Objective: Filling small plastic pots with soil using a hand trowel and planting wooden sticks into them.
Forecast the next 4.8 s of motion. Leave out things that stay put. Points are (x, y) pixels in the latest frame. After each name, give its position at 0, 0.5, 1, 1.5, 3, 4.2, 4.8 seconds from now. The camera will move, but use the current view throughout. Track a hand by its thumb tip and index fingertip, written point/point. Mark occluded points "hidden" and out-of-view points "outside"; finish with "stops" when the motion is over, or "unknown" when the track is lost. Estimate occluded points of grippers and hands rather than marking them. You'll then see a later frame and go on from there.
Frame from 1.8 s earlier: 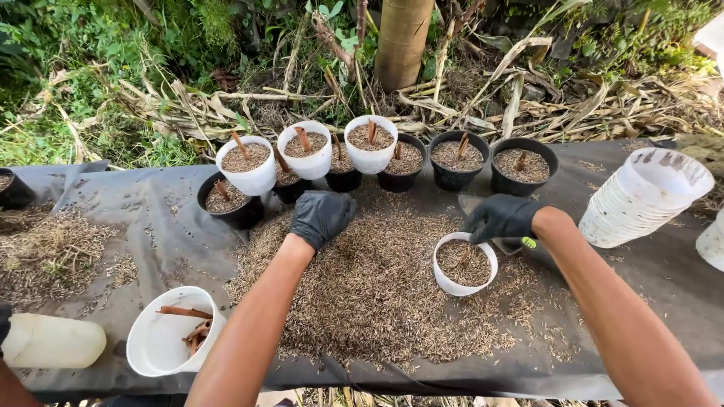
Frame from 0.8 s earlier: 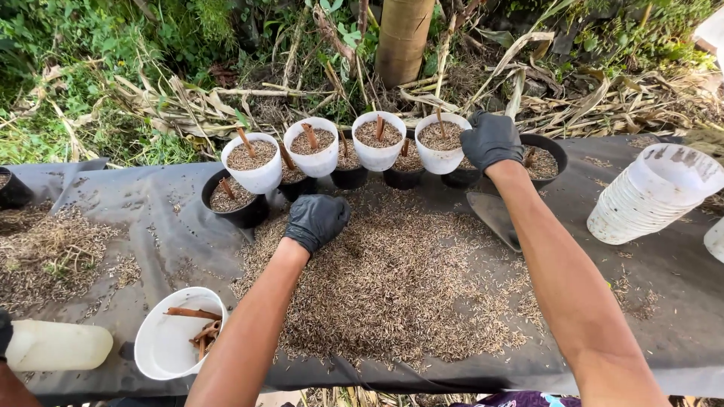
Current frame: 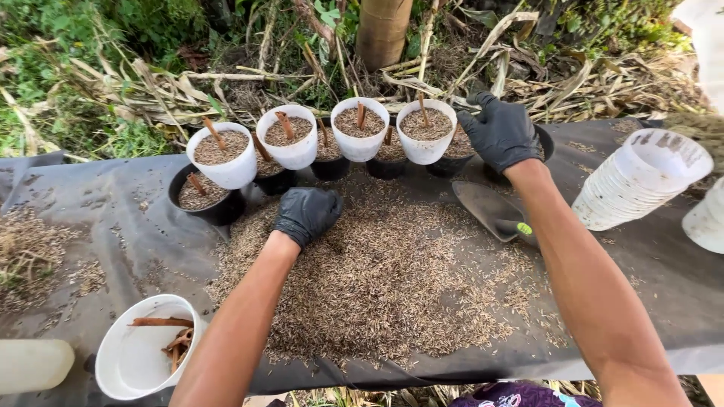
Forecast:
white plastic pot with drainage holes: (665, 161) (653, 156) (647, 130) (466, 249) (459, 265) (459, 265) (425, 268)
hand trowel with black and green handle: (511, 223) (511, 223) (511, 223) (511, 223) (511, 223) (503, 225) (459, 223)
left hand: (339, 205)/(325, 209) (350, 204)/(332, 223) (337, 206)/(322, 223) (324, 181)/(311, 198) (348, 194)/(331, 206) (424, 223)/(429, 198) (420, 300)/(400, 283)
right hand: (465, 114)/(472, 105) (628, 178)/(646, 169) (651, 146)/(676, 149) (489, 270)/(483, 268) (362, 210)/(365, 199) (519, 237)/(519, 225) (462, 237)/(450, 231)

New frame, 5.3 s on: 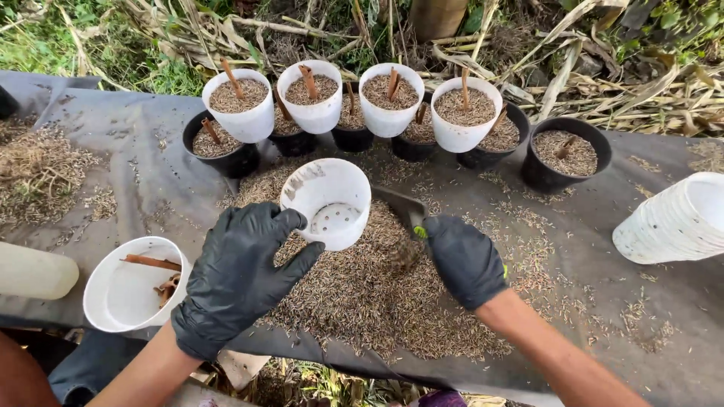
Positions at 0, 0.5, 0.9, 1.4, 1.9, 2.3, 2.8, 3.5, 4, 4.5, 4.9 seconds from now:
white plastic pot with drainage holes: (326, 203) (334, 203) (369, 207) (372, 216) (356, 211) (373, 218) (360, 219) (338, 216) (348, 219) (357, 220) (371, 214)
hand trowel with black and green handle: (412, 217) (500, 225) (425, 227) (529, 241) (412, 242) (599, 269) (437, 233) (416, 253) (555, 245) (553, 280) (468, 328)
left hand: (319, 245)/(306, 215) (323, 246)/(306, 223) (360, 260)/(345, 226) (355, 263)/(335, 233) (345, 273)/(325, 226) (357, 273)/(340, 233) (349, 285)/(332, 234) (322, 269)/(306, 236) (330, 268)/(316, 234) (341, 272)/(329, 232) (357, 267)/(343, 217)
right hand: (427, 219)/(436, 252) (510, 259)/(522, 234) (424, 238)/(426, 240) (536, 280)/(545, 268) (425, 284)/(420, 256) (599, 296)/(612, 299) (451, 266)/(447, 248) (439, 296)/(433, 277) (557, 275)/(561, 260) (561, 339)/(560, 312) (471, 381)/(482, 349)

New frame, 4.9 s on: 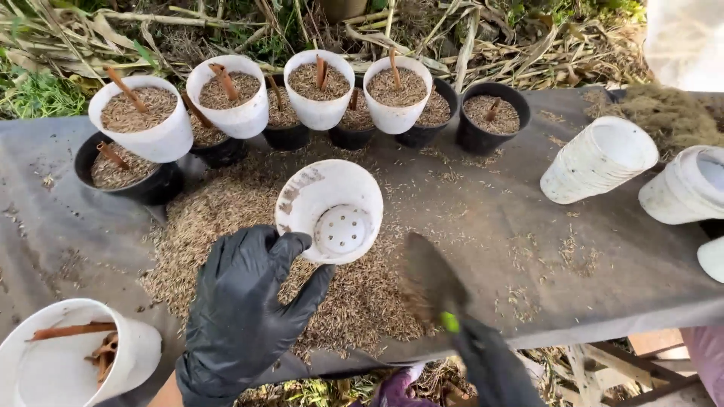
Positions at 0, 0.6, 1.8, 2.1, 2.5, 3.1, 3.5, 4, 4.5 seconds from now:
white plastic pot with drainage holes: (329, 211) (296, 209) (309, 218) (313, 219) (309, 210) (286, 215) stops
hand trowel with black and green handle: (442, 300) (449, 240) (459, 329) (429, 317) (407, 280) (458, 314) (428, 321) (430, 269) (430, 355)
left hand: (329, 273)/(305, 224) (302, 266)/(269, 224) (314, 268)/(292, 245) (314, 270)/(294, 244) (314, 265)/(287, 243) (293, 268)/(265, 245) (297, 265)/(268, 244) stops
right hand: (454, 348)/(458, 315) (477, 293)/(473, 248) (500, 313)/(474, 305) (460, 299)/(437, 289) (446, 268)/(423, 263) (514, 300)/(469, 288) (505, 307)/(446, 297) (480, 270)/(452, 252) (530, 351)/(452, 324)

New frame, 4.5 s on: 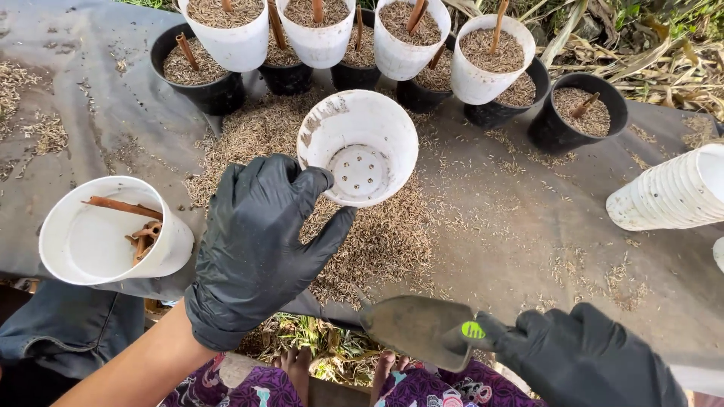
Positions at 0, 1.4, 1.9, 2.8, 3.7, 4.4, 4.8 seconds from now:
white plastic pot with drainage holes: (358, 148) (355, 145) (374, 148) (340, 111) (492, 180) (483, 176) (483, 176)
hand trowel with black and green handle: (446, 331) (396, 316) (384, 299) (447, 217) (570, 294) (404, 241) (422, 233)
left hand: (351, 203)/(328, 173) (348, 202)/(320, 168) (363, 202)/(341, 167) (332, 173)/(309, 142) (467, 195)/(481, 165) (406, 180)/(409, 155) (411, 181)/(422, 149)
right hand: (552, 358)/(479, 308) (459, 315)/(439, 285) (438, 305)/(414, 274) (499, 252)/(502, 221) (608, 338)/(619, 316) (431, 265)/(440, 244) (450, 255)/(457, 231)

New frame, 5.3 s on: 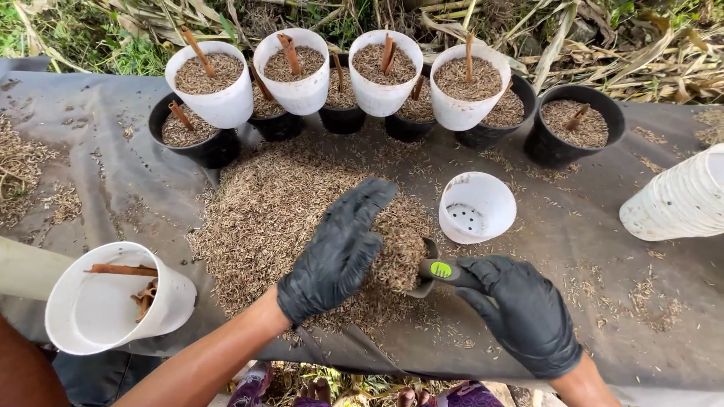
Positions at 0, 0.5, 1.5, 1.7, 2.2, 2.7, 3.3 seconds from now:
hand trowel with black and green handle: (422, 268) (525, 234) (612, 209) (544, 319) (516, 301) (419, 269) (441, 277)
left hand: (378, 235)/(391, 183) (384, 251)/(383, 193) (375, 237)/(365, 175) (385, 187)/(385, 162) (407, 200)/(374, 214) (394, 208)/(414, 201) (387, 225)/(404, 214)
right hand: (459, 291)/(457, 259) (584, 273)/(587, 233) (689, 255)/(695, 222) (609, 348)/(608, 355) (564, 348)/(563, 304) (453, 299)/(452, 268) (481, 307)/(478, 270)

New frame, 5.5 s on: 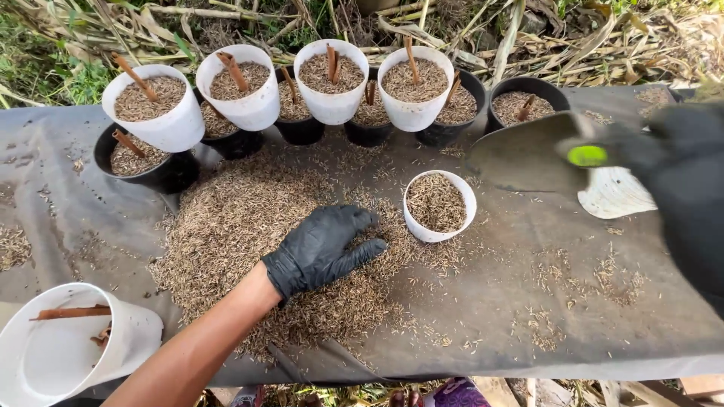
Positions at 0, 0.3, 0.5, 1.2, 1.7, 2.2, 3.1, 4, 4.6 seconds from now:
white plastic pot with drainage holes: (439, 206) (443, 209) (450, 212) (506, 226) (516, 203) (506, 204) stops
hand trowel with black and green handle: hidden (610, 237) (584, 282) (627, 294) (601, 313) (512, 285) (399, 273) (472, 264) (599, 231)
left hand: (385, 243)/(383, 228) (447, 257)/(443, 159) (459, 249)/(458, 163) (505, 261)/(532, 179) (531, 248)/(533, 160) (424, 264)/(418, 231) (355, 243)/(360, 224) (369, 250)/(360, 201) (361, 185)/(364, 193)

